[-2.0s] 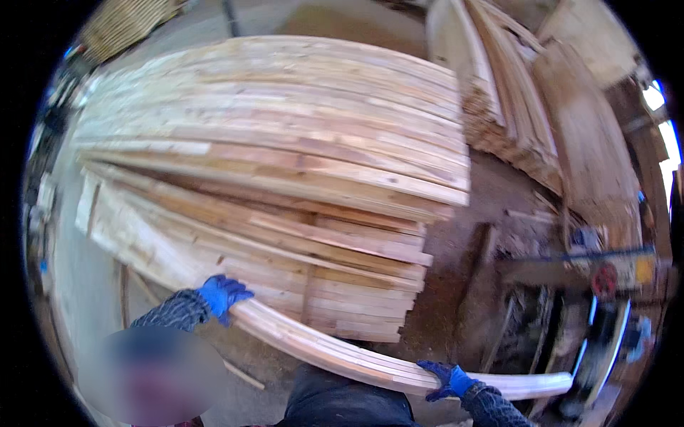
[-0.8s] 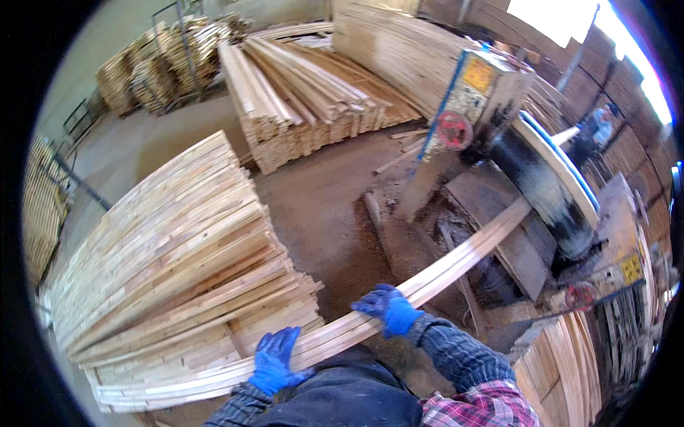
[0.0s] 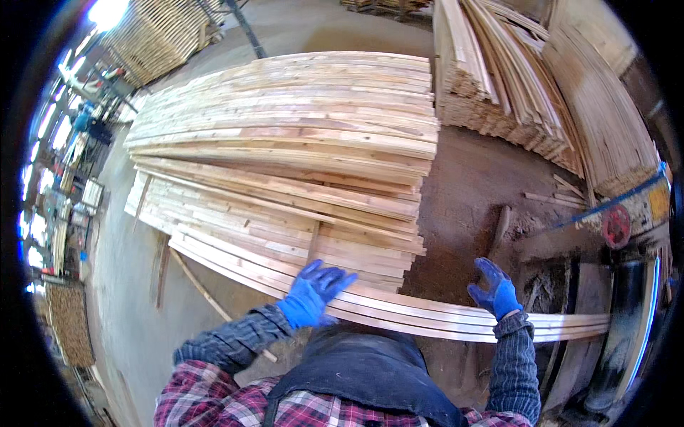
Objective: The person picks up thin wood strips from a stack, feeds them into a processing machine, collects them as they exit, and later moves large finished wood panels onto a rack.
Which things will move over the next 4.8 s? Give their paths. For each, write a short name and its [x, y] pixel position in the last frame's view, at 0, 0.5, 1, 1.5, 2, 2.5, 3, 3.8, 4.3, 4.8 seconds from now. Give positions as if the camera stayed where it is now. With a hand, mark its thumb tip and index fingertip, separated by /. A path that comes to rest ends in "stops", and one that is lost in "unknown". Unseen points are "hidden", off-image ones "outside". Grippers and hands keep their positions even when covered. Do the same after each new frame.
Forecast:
bundle of thin wood strips: [390, 312] [400, 314] [409, 330] [409, 330] hidden hidden hidden hidden hidden hidden
bundle of thin wood strips: [283, 188] [283, 188] [283, 188] [300, 183] [252, 218] [236, 230] [319, 289] [438, 312] [408, 306] [387, 304]
left hand: [332, 318]/[350, 273] [265, 294]/[281, 260] [302, 219]/[307, 215] [287, 184]/[300, 194] [295, 244]/[305, 248] [275, 265]/[284, 242] [252, 273]/[265, 252] [418, 326]/[439, 285] [285, 284]/[299, 249] [367, 317]/[387, 272]
right hand: [472, 287]/[480, 261] [436, 265]/[443, 249] [426, 224]/[429, 224] [425, 222]/[427, 222] [326, 246]/[327, 245] [334, 303]/[335, 285] [399, 345]/[399, 307] [452, 331]/[455, 290] [515, 336]/[527, 311] [453, 308]/[454, 279]

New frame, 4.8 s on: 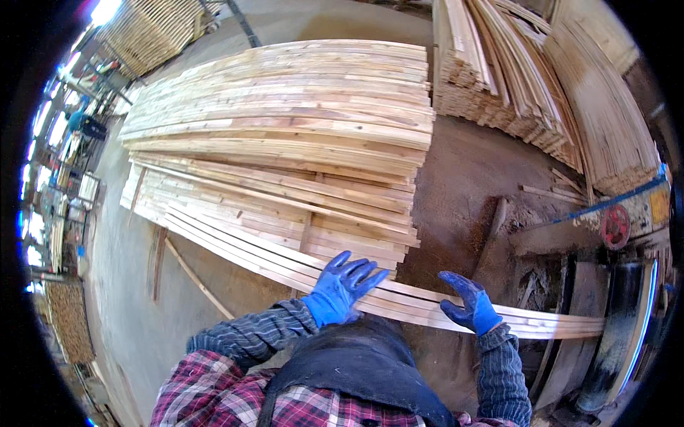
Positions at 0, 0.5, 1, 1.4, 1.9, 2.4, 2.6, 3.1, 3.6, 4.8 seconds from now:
bundle of thin wood strips: [379, 298] [376, 295] [434, 340] [434, 340] hidden hidden hidden hidden hidden hidden
bundle of thin wood strips: [278, 190] [278, 190] [278, 190] [294, 209] [277, 221] [274, 232] [281, 233] [273, 244] [262, 223] [228, 196]
left hand: [357, 312]/[377, 267] [258, 272]/[266, 231] [285, 216]/[289, 210] [275, 197]/[285, 204] [269, 206]/[263, 218] [259, 212]/[274, 221] [261, 210]/[281, 218] [260, 226]/[276, 226] [257, 229]/[277, 225] [288, 216]/[299, 215]
right hand: [445, 306]/[447, 276] [425, 275]/[423, 251] [400, 250]/[403, 237] [410, 226]/[416, 220] [414, 262]/[417, 254] [388, 235]/[393, 216] [344, 228]/[346, 209] [352, 226]/[349, 209] [340, 251]/[335, 233] [354, 256]/[343, 218]

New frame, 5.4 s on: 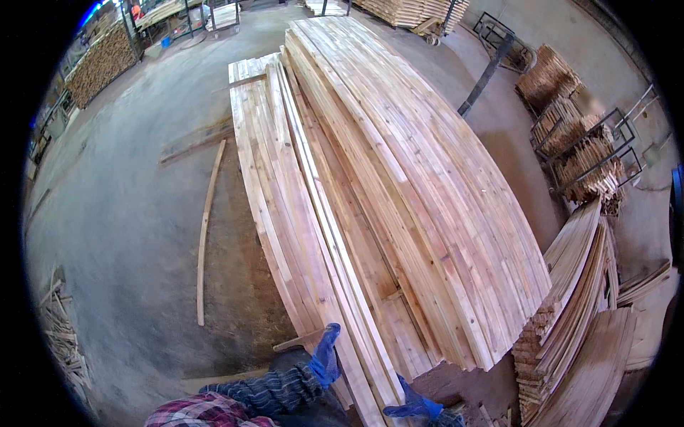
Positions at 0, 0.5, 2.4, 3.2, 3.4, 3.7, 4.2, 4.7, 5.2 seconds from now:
bundle of thin wood strips: [326, 246] [325, 258] [346, 304] outside outside outside outside outside outside
left hand: [336, 330]/[346, 324] [344, 328]/[338, 316] [351, 327]/[365, 295] [303, 349]/[350, 348] outside/[396, 425] outside [324, 381]/[367, 371] [335, 423]/[388, 416] [326, 373]/[367, 366]
right hand: [384, 413]/[391, 375] [391, 409]/[395, 379] outside/[442, 425] outside outside outside outside outside outside

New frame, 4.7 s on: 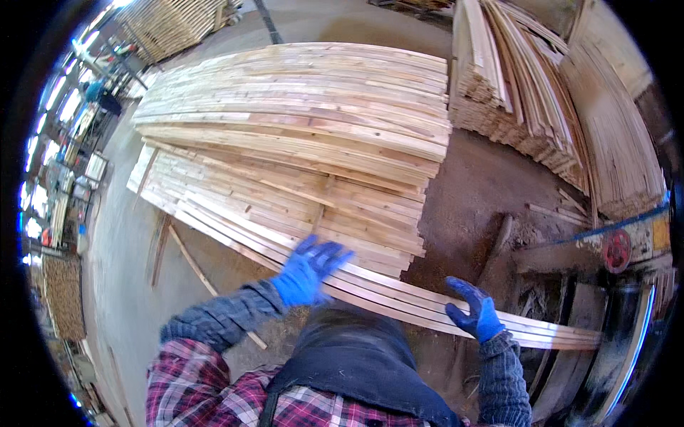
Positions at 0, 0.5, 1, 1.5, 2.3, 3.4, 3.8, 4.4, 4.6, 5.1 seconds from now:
bundle of thin wood strips: [379, 292] [375, 278] [405, 295] hidden hidden hidden hidden hidden hidden hidden
bundle of thin wood strips: [283, 181] [283, 181] [283, 181] [300, 198] [283, 206] [268, 185] [268, 185] [268, 185] [268, 185] [258, 191]
wood strip with dark stain: [289, 122] [289, 122] [289, 122] [289, 122] [289, 122] [282, 113] [297, 122] [280, 127] [263, 151] [267, 197]
left hand: [328, 299]/[350, 253] [284, 263]/[300, 230] [317, 212]/[314, 195] [294, 200]/[297, 203] [280, 211]/[289, 217] [268, 130]/[266, 134] [281, 116]/[285, 123] [263, 118]/[268, 122] [263, 146]/[269, 146] [269, 192]/[265, 197]
right hand: [448, 307]/[452, 281] [443, 271]/[443, 251] [401, 238]/[406, 232] [430, 203]/[435, 203] [355, 227]/[356, 211] [369, 141]/[352, 117] [369, 144]/[356, 117] [364, 153]/[349, 129] [364, 189]/[359, 163] [346, 235]/[346, 219]

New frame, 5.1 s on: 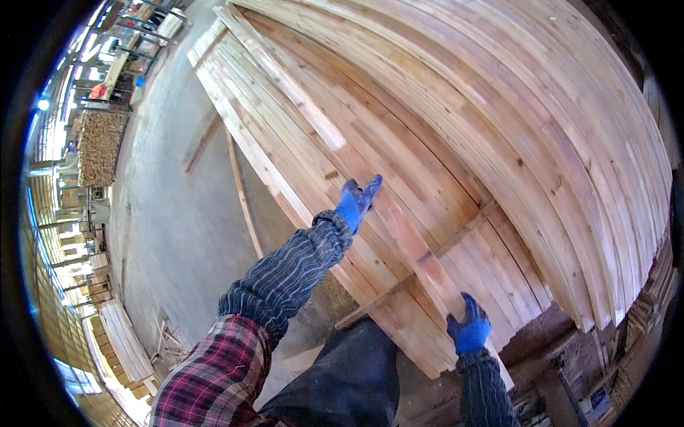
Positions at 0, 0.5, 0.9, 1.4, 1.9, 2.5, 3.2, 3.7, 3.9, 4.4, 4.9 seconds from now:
bundle of thin wood strips: [363, 197] [373, 204] [330, 221] [331, 240] outside outside outside outside outside outside outside
wood strip with dark stain: [372, 190] [366, 199] [330, 219] [356, 200] hidden hidden hidden hidden hidden hidden hidden
left hand: [380, 181]/[367, 176] [389, 207]/[395, 211] [397, 313]/[409, 310] [392, 413]/[424, 383] [332, 302]/[383, 294] [323, 385]/[387, 398] outside outside outside [326, 421]/[381, 424] outside
right hand: [449, 318]/[463, 296] [419, 295]/[439, 272] [368, 285]/[386, 239] [462, 420]/[481, 397] outside outside outside outside outside outside outside

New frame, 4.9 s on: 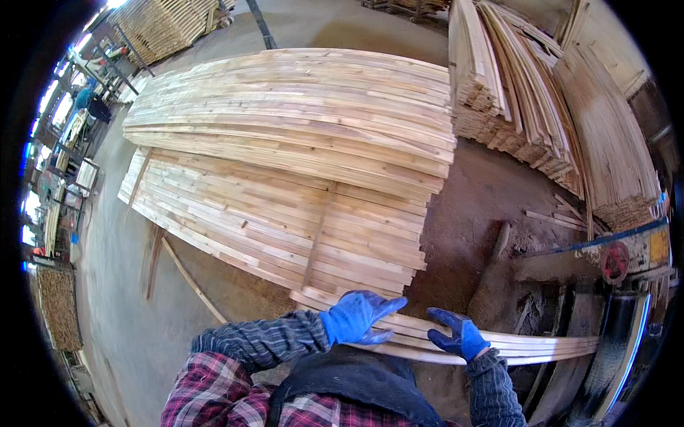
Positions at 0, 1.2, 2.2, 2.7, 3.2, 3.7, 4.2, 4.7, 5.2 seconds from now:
bundle of thin wood strips: [299, 147] [312, 159] [254, 197] [229, 220] [273, 247] [372, 325] [462, 356] [453, 349] [459, 352]
single thin wood strip: hidden [331, 175] [283, 217] [284, 206] stops
left hand: [388, 340]/[403, 301] [308, 178]/[319, 176] [277, 214]/[288, 217] [357, 309]/[366, 306] [246, 262]/[264, 231] [258, 286]/[269, 262] [352, 327]/[373, 293] [275, 306]/[289, 266] [332, 325]/[346, 291]
right hand: [430, 334]/[432, 311] [398, 194]/[402, 170] [373, 272]/[382, 256] [272, 262]/[278, 239] [394, 339]/[398, 301] [440, 365]/[439, 335] [464, 359]/[481, 335] [473, 355]/[473, 336] [441, 352]/[442, 328]

